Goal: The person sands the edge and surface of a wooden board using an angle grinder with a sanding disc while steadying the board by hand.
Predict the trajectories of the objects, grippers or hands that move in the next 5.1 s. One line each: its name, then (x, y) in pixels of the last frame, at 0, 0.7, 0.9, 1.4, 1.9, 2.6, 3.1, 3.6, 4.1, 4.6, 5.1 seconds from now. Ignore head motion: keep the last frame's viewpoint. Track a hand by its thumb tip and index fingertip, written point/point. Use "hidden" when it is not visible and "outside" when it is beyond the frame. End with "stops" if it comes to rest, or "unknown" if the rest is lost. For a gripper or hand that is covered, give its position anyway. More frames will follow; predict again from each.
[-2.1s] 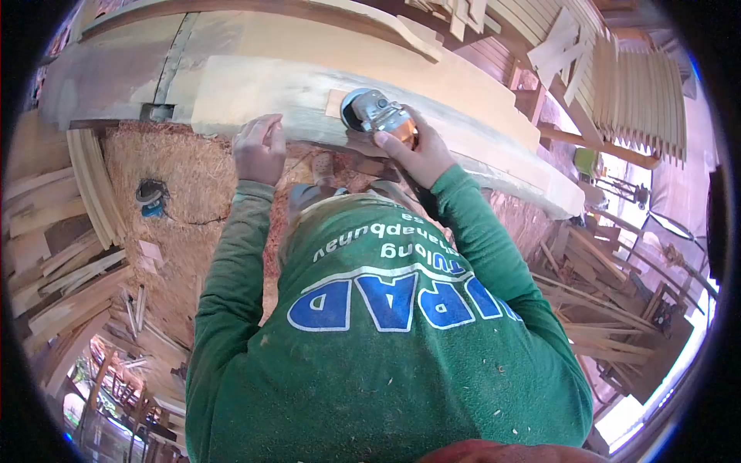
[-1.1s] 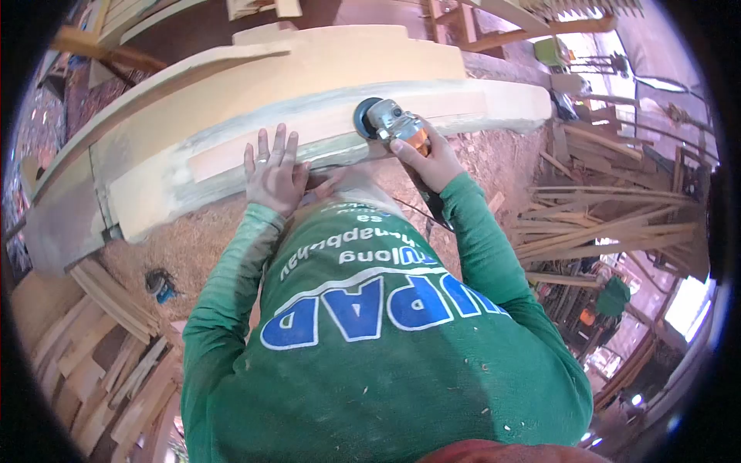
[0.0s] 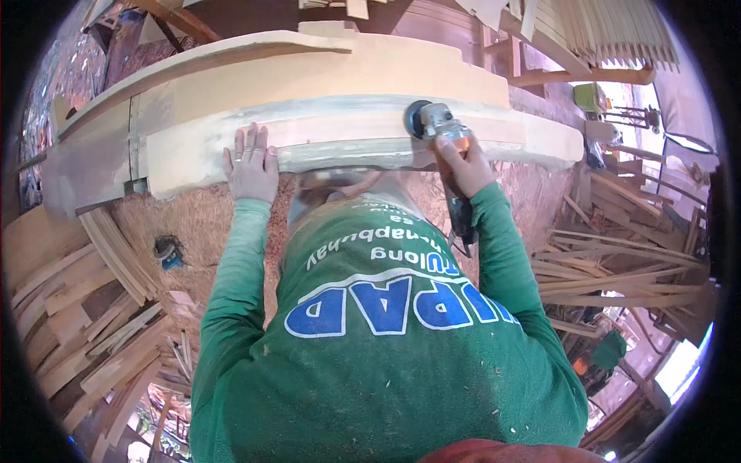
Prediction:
orange and silver angle grinder: (450, 139) (257, 144) (299, 131) (486, 145) (540, 160) (378, 146) (403, 147) (508, 161) (498, 160) (405, 152) (405, 152)
thin pale wooden slat: (382, 126) (360, 125) (360, 125) (421, 122) (433, 125) (393, 121) (395, 130) (428, 128) (416, 128) (404, 124) (389, 121)
left hand: (271, 149)/(263, 127) (200, 174)/(203, 171) (230, 162)/(227, 160) (317, 107)/(306, 100) (310, 107)/(301, 105) (290, 95)/(288, 91) (296, 98)/(292, 92) (327, 131)/(315, 97) (317, 110)/(305, 94) (304, 105)/(300, 92) (296, 104)/(292, 91)
right hand: (438, 141)/(450, 130) (237, 165)/(275, 121) (275, 150)/(320, 115) (476, 139)/(489, 137) (541, 151)/(537, 154) (357, 156)/(395, 128) (385, 157)/(412, 135) (500, 155)/(511, 157) (492, 153)/(497, 148) (385, 154)/(418, 145) (388, 148)/(413, 136)

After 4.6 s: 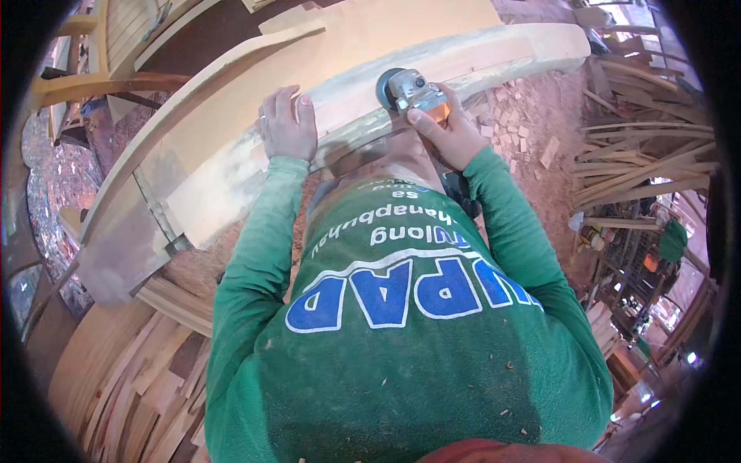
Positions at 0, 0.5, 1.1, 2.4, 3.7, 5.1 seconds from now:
orange and silver angle grinder: (428, 105) (429, 105) (487, 88) (280, 149) (568, 95) (336, 125)
thin pale wooden slat: (417, 79) (401, 81) (424, 84) (360, 100) (447, 73) (379, 97)
left hand: (306, 100)/(296, 88) (298, 103)/(287, 91) (337, 110)/(311, 88) (229, 198)/(220, 191) (393, 100)/(376, 89) (222, 203)/(209, 192)
right hand: (411, 116)/(437, 93) (413, 110)/(429, 86) (473, 90)/(490, 73) (270, 181)/(280, 120) (575, 84)/(566, 83) (320, 151)/(337, 102)

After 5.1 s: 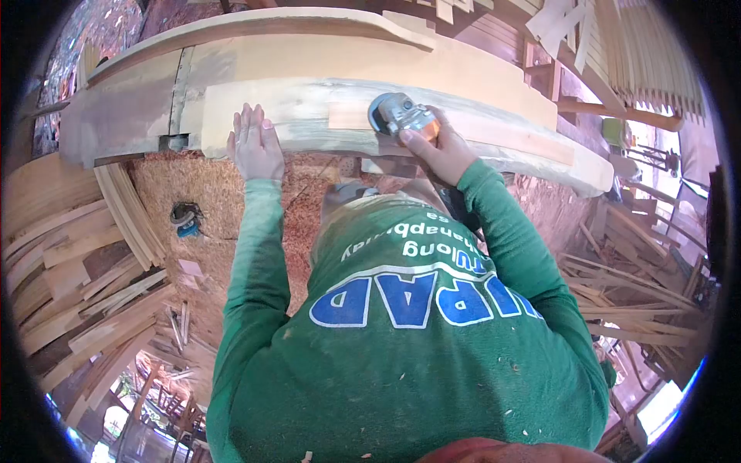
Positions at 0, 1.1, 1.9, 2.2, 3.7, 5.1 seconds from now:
orange and silver angle grinder: (418, 125) (559, 174) (543, 173) (573, 182) (458, 144) (494, 166)
thin pale wooden slat: (465, 127) (537, 158) (538, 154) (539, 153) (430, 128) (500, 144)
left hand: (267, 123)/(259, 106) (446, 143)/(448, 127) (447, 140)/(440, 130) (449, 131)/(438, 126) (323, 113)/(319, 110) (400, 126)/(395, 116)
right hand: (401, 135)/(424, 110) (558, 169)/(559, 166) (541, 171)/(542, 164) (575, 174)/(573, 178) (444, 147)/(460, 133) (486, 170)/(502, 156)

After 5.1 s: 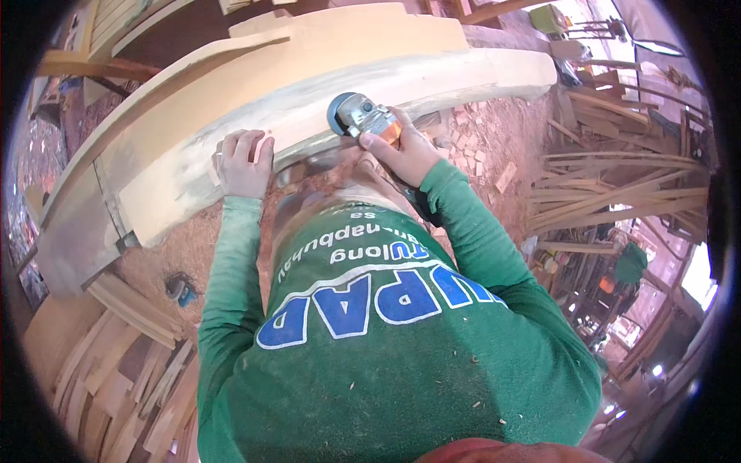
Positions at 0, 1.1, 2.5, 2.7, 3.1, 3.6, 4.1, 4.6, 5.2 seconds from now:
orange and silver angle grinder: (380, 127) (518, 89) (313, 119) (279, 135) (225, 171) (373, 111) (469, 90) (517, 88) (439, 113)
thin pale wooden slat: (365, 106) (418, 83) (279, 134) (298, 126) (298, 126) (352, 110) (380, 95) (397, 92) (367, 106)
left hand: (268, 142)/(259, 135) (267, 121)/(255, 116) (213, 181)/(185, 177) (195, 194)/(169, 191) (182, 199)/(170, 193) (264, 158)/(256, 148) (274, 132)/(259, 130) stops
right hand: (364, 142)/(392, 109) (518, 84)/(510, 81) (294, 142)/(305, 99) (260, 164)/(273, 115) (212, 202)/(232, 144) (354, 123)/(381, 96) (462, 85)/(467, 85) (515, 77)/(508, 80) (428, 113)/(439, 103)

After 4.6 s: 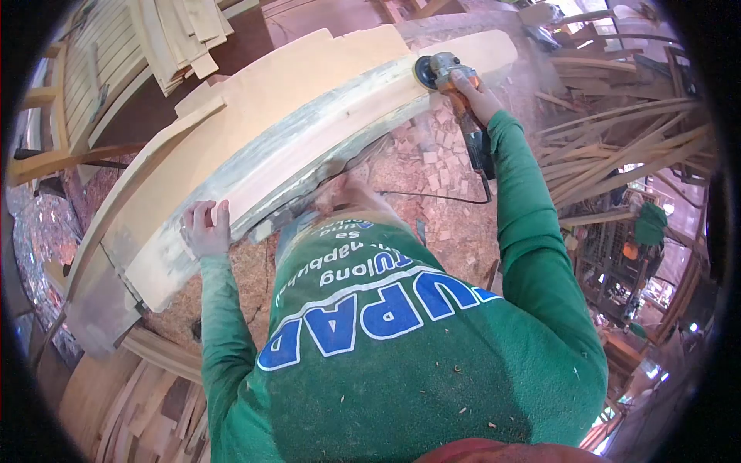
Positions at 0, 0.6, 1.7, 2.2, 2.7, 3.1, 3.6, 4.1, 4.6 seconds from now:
orange and silver angle grinder: (461, 86) (364, 151) (204, 266) (258, 211) (337, 160) (213, 241) (240, 227) (425, 114) (423, 116)
thin pale wooden slat: (315, 144) (279, 175) (222, 226) (223, 223) (234, 209) (235, 209) (271, 185) (341, 132) (337, 137)
left hand: (225, 204)/(213, 206) (224, 209)/(214, 206) (153, 255)/(153, 251) (188, 246)/(182, 244) (241, 245)/(226, 223) (167, 283)/(158, 274) (199, 239)/(190, 232) (275, 190)/(261, 173) (266, 183)/(261, 174)
right hand: (452, 75)/(452, 78) (347, 159)/(368, 136) (195, 293)/(206, 239) (240, 238)/(269, 186) (316, 164)/(334, 140) (206, 268)/(216, 212) (231, 252)/(247, 198) (413, 118)/(436, 106) (409, 118)/(423, 104)

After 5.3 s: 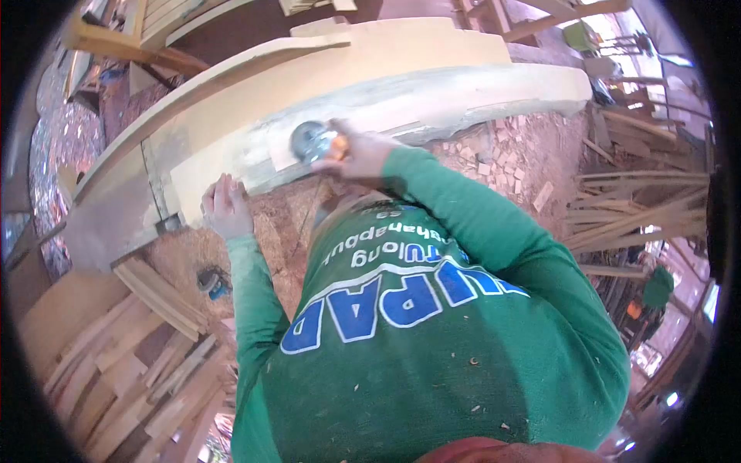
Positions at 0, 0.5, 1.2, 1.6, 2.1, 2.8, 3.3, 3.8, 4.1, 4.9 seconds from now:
orange and silver angle grinder: (330, 146) (448, 128) (539, 161) (537, 153) (518, 136) (358, 127) (339, 133) (431, 98) (359, 132) (344, 135)
thin pale wooden slat: (394, 113) (418, 115) (439, 94) (439, 91) (439, 89) (400, 99) (403, 100) (405, 99) (411, 99) (411, 99)
left hand: (235, 182)/(224, 175) (345, 167)/(340, 132) (343, 140)/(342, 131) (342, 137)/(335, 129) (355, 125)/(338, 106) (285, 163)/(272, 154) (281, 163)/(272, 161) (289, 159)/(283, 158) (189, 203)/(173, 204) (131, 416)/(132, 388)
right hand: (315, 174)/(335, 123) (437, 145)/(450, 116) (527, 158)/(533, 152) (522, 156)/(530, 148) (514, 138)/(514, 127) (346, 147)/(363, 111) (323, 155)/(351, 112) (412, 103)/(427, 89) (343, 150)/(370, 113) (332, 160)/(353, 116)

